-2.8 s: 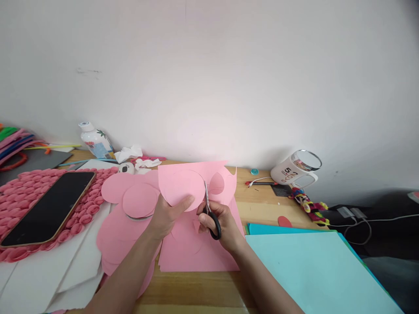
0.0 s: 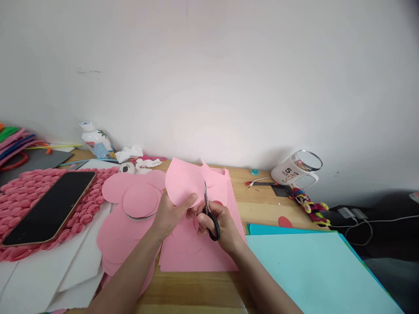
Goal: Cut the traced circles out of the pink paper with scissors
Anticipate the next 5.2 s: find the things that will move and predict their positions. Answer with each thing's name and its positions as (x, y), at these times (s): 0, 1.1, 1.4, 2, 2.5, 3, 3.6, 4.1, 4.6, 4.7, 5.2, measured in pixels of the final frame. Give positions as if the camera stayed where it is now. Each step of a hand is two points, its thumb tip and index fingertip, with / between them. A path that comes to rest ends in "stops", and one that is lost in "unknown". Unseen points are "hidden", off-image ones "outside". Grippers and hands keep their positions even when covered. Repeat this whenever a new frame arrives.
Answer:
left hand: (198, 197)/(192, 208) (200, 203)/(195, 196) (199, 201)/(195, 196) (199, 201)/(194, 194) (197, 200)/(192, 194) (195, 196)/(190, 201) (201, 202)/(197, 199) (199, 201)/(193, 200) (198, 200)/(192, 197) (197, 200)/(192, 196) (193, 192)/(188, 202)
right hand: (197, 215)/(200, 222) (197, 218)/(201, 214) (197, 216)/(200, 212) (197, 216)/(201, 214) (198, 214)/(202, 219) (197, 214)/(202, 221) (197, 218)/(202, 215) (197, 216)/(201, 213) (197, 217)/(202, 215) (198, 215)/(203, 217) (198, 213)/(203, 220)

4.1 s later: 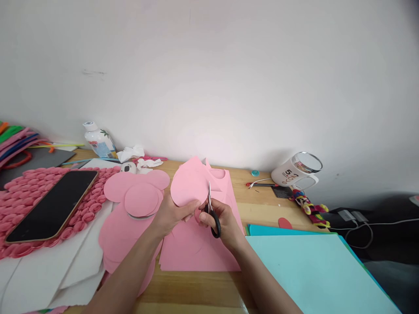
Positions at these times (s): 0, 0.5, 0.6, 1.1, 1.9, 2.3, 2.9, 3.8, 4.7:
left hand: (200, 201)/(194, 200) (199, 200)/(193, 197) (198, 200)/(193, 196) (194, 192)/(189, 201) (201, 199)/(198, 198) (201, 199)/(197, 203) (199, 197)/(194, 205) (199, 195)/(194, 211) (202, 201)/(195, 215)

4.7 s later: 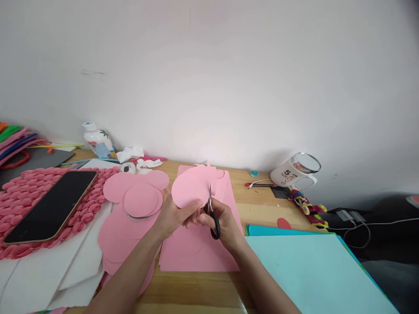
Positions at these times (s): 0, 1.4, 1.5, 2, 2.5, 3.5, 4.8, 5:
pink paper sheet with circle holes: (206, 187) (208, 188) (208, 188) (208, 189) (208, 189) (209, 189) (217, 189) (217, 189)

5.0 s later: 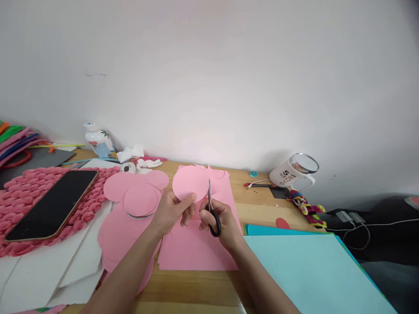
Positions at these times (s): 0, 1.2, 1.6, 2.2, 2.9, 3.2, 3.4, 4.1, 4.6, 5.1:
left hand: (197, 195)/(193, 214) (197, 198)/(187, 215) (197, 197)/(187, 214) (196, 195)/(188, 213) (196, 199)/(185, 212) (197, 198)/(185, 211) (196, 198)/(185, 211) (195, 195)/(184, 209) (194, 193)/(185, 207) (197, 198)/(187, 213)
right hand: (199, 210)/(202, 217) (199, 209)/(202, 212) (200, 209)/(203, 214) (200, 209)/(205, 217) (198, 210)/(202, 209) (200, 209)/(201, 207) (199, 209)/(202, 208) (200, 209)/(204, 215) (200, 209)/(206, 217) (198, 211)/(202, 210)

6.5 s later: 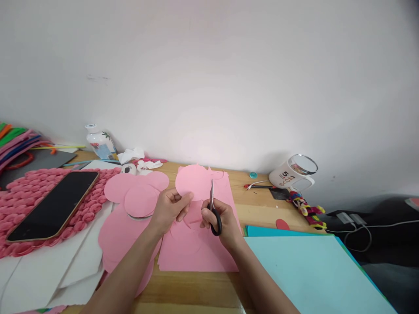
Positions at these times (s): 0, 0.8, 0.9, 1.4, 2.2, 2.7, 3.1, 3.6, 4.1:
black-handled scissors: (213, 208) (215, 206) (216, 205) (237, 198) (235, 199) (236, 199) stops
pink paper sheet with circle holes: (209, 194) (209, 194) (209, 194) (209, 194) (198, 192) stops
pink paper circle: (193, 182) (193, 180) (192, 180) (149, 171) (141, 199) stops
left hand: (193, 194)/(185, 208) (192, 193)/(188, 203) (192, 192)/(187, 203) (163, 180)/(164, 184) (186, 190)/(183, 186) (179, 185)/(175, 183) (185, 186)/(182, 185) (205, 247)/(220, 217) (198, 234)/(215, 227)
right hand: (201, 210)/(205, 217) (205, 205)/(209, 215) (206, 203)/(210, 214) (226, 191)/(226, 201) (223, 192)/(228, 191) (225, 192)/(229, 191) (225, 192)/(226, 193) (229, 192)/(233, 193) (227, 193)/(232, 193)

